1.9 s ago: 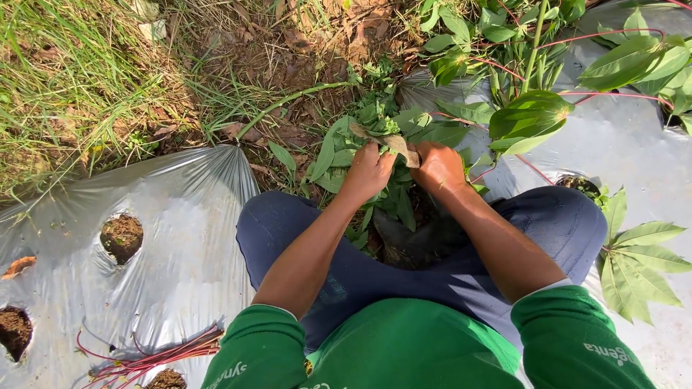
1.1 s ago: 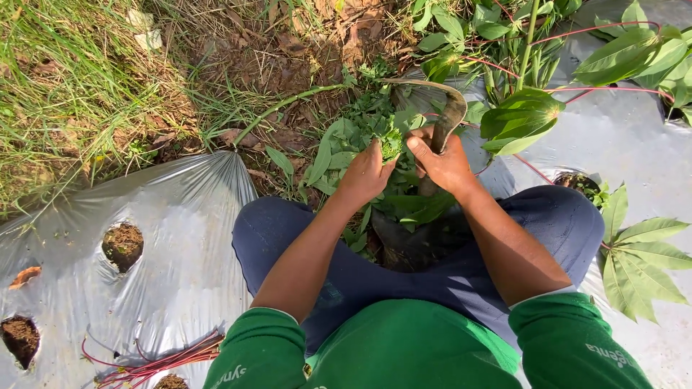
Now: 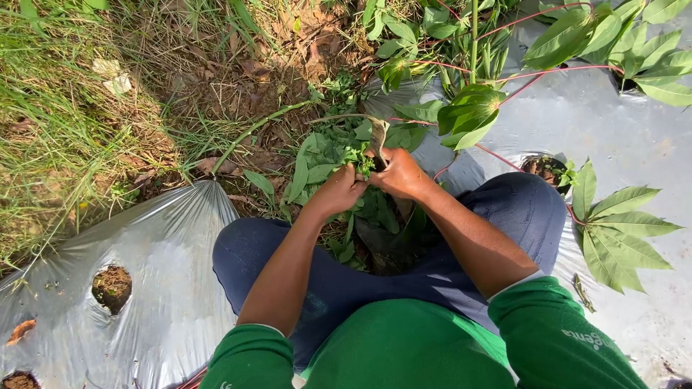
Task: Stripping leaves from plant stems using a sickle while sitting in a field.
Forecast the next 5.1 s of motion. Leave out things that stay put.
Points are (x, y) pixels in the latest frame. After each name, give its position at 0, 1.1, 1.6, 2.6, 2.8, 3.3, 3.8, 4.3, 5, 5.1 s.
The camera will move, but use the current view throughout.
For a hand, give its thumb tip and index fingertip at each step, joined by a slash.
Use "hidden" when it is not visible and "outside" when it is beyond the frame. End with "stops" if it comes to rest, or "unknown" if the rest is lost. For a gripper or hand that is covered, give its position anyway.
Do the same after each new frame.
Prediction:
curved sickle with wooden handle: (379, 135) (373, 159) (412, 132) (376, 167) (376, 168) (381, 169) (383, 169) (382, 169) (388, 134) (411, 136)
bunch of green cassava leaves: (359, 162) (357, 195) (345, 165) (340, 180) (341, 181) (343, 182) (347, 179) (352, 179) (361, 172) (358, 168)
left hand: (364, 187)/(357, 175) (367, 203)/(373, 204) (351, 164)/(362, 162) (346, 154)/(349, 172) (345, 156)/(348, 170) (345, 160)/(354, 177) (347, 164)/(359, 159) (352, 165)/(364, 170) (378, 189)/(361, 196) (370, 180)/(354, 189)
right hand: (370, 176)/(374, 164) (372, 202)/(369, 192) (379, 150)/(383, 154) (370, 171)/(388, 175) (372, 172)/(388, 176) (382, 174)/(392, 176) (380, 166)/(392, 173) (378, 163)/(392, 170) (390, 155)/(400, 163) (385, 147)/(393, 162)

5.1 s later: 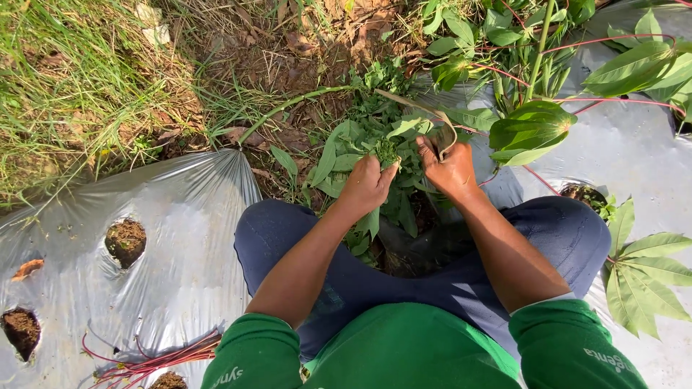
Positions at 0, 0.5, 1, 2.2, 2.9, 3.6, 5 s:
curved sickle with wooden handle: (451, 131) (433, 134) (431, 144) (409, 155) (404, 161) (394, 160) (452, 125)
bunch of green cassava leaves: (387, 155) (398, 153) (398, 171) (369, 170) (378, 177) (381, 157) (398, 141)
left hand: (398, 169)/(379, 176) (397, 171)/(387, 158) (403, 189)/(412, 188) (368, 138)/(381, 134) (371, 144)/(380, 158) (378, 155)/(380, 157) (401, 151)/(391, 149)
right hand: (422, 138)/(427, 155) (397, 169)/(403, 159) (401, 178)/(400, 167) (405, 157)/(422, 171) (405, 168)/(416, 164) (398, 171)/(408, 166) (410, 147)/(412, 151)

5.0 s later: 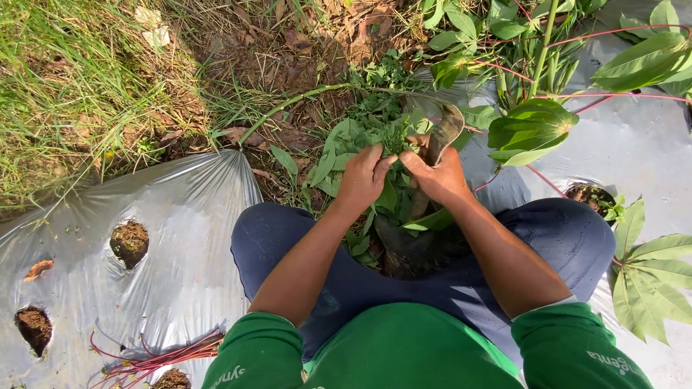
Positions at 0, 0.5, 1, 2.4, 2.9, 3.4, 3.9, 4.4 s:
curved sickle with wooden handle: (448, 129) (429, 131) (430, 139) (397, 162) (398, 163) (397, 163) (395, 162) (390, 156)
bunch of green cassava leaves: (393, 145) (398, 149) (396, 165) (361, 165) (369, 169) (372, 168) (367, 161) (377, 154)
left hand: (395, 155)/(386, 153) (395, 177)/(389, 159) (400, 180)/(408, 173) (362, 139)/(367, 143) (362, 154)/(368, 153) (362, 152)/(369, 151) (364, 149)/(371, 152) (373, 155)/(376, 151)
right hand: (404, 151)/(407, 155) (395, 166)/(405, 169) (400, 179)/(400, 171) (401, 172)/(410, 173) (400, 157)/(415, 168) (396, 163)/(412, 169) (396, 168)/(412, 170) (395, 172)/(409, 167)

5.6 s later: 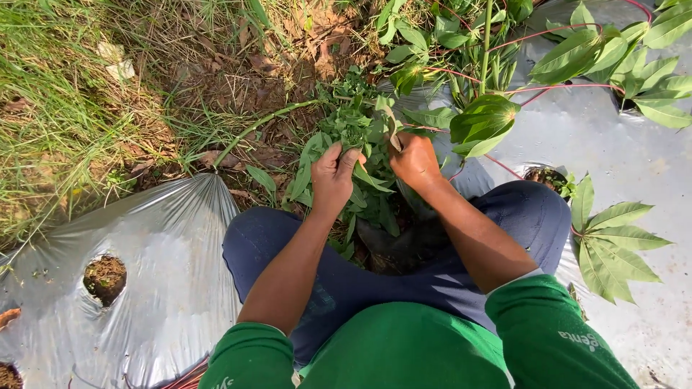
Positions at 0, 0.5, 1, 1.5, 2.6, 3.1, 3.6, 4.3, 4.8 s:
curved sickle with wooden handle: (393, 124) (419, 130) (409, 138) (400, 152) (401, 170) (399, 161) stops
bunch of green cassava leaves: (358, 151) (380, 146) (382, 156) (379, 170) (362, 171) stops
left hand: (356, 150)/(360, 149) (388, 161)/(383, 156) (383, 179)/(376, 168) (385, 180)/(386, 192) (362, 147)/(364, 157) (362, 143)/(364, 153) (364, 147)/(362, 157) (363, 146)/(360, 159) (362, 151)/(357, 164)
right hand: (391, 143)/(397, 152) (383, 161)/(399, 166) (391, 163)/(406, 183) (388, 170)/(402, 179) (393, 173)/(410, 182) (399, 174)/(407, 173) (401, 172)/(407, 174) (398, 168)/(412, 177) (403, 171)/(414, 173)

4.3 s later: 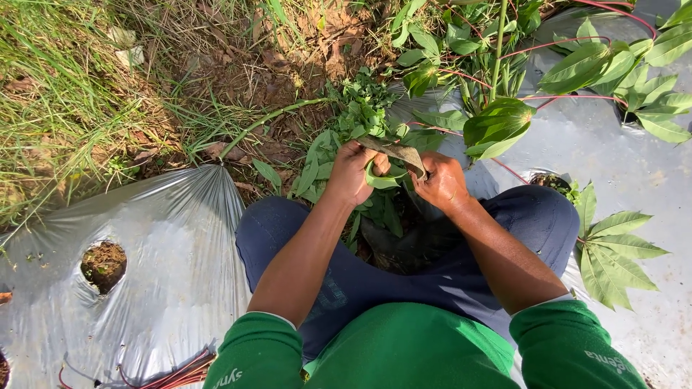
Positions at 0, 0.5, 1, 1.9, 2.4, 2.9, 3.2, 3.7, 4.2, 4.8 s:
curved sickle with wooden handle: (414, 159) (412, 162) (410, 160) (412, 119) (425, 128) (427, 133) (426, 141) (429, 146) (402, 158) (391, 157)
bunch of green cassava leaves: (372, 168) (370, 169) (372, 168) (380, 142) (392, 138) (398, 151) (394, 160) (366, 131) (365, 150) (363, 152)
left hand: (377, 141)/(373, 154) (374, 146)/(368, 159) (374, 147)/(370, 159) (381, 150)/(387, 158) (396, 158)/(393, 158) (397, 163)/(396, 178) (398, 162)/(397, 180) (364, 134)/(374, 139) (360, 136)/(371, 147) (356, 144)/(365, 149)
right hand: (409, 164)/(422, 175) (411, 169)/(423, 171) (411, 168)/(420, 164) (415, 146)/(422, 146) (393, 153)/(406, 164) (398, 152)/(417, 177) (401, 153)/(419, 176) (411, 153)/(416, 165) (405, 171)/(411, 175) (395, 172)/(408, 162)

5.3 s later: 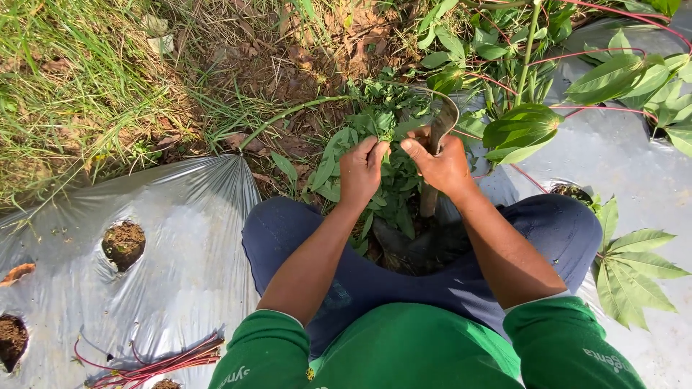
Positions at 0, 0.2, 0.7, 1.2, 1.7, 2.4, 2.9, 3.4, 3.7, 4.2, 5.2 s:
curved sickle with wooden handle: (444, 121) (425, 120) (441, 121) (415, 156) (408, 160) (429, 120) (438, 116) (448, 105) (460, 114) (446, 131) (441, 134)
bunch of green cassava leaves: (385, 140) (388, 137) (394, 150) (376, 146) (377, 152) (382, 138) (397, 139) (405, 143) (409, 133) (405, 158) (409, 156)
left hand: (384, 143)/(384, 142) (391, 149)/(386, 153) (397, 161)/(400, 165) (374, 141)/(384, 144) (368, 146)/(379, 150) (374, 141)/(375, 136) (395, 150)/(392, 138) (401, 158)/(402, 144) (401, 154)/(397, 141) (411, 172)/(405, 161) (403, 156)/(406, 169)
right hand: (406, 142)/(410, 140) (391, 147)/(404, 148) (404, 148)/(412, 146) (412, 169)/(424, 170) (411, 158)/(423, 167) (426, 141)/(430, 146) (404, 141)/(408, 145) (423, 129)/(427, 140) (433, 134)/(437, 125) (409, 164)/(413, 161) (420, 153)/(418, 152)

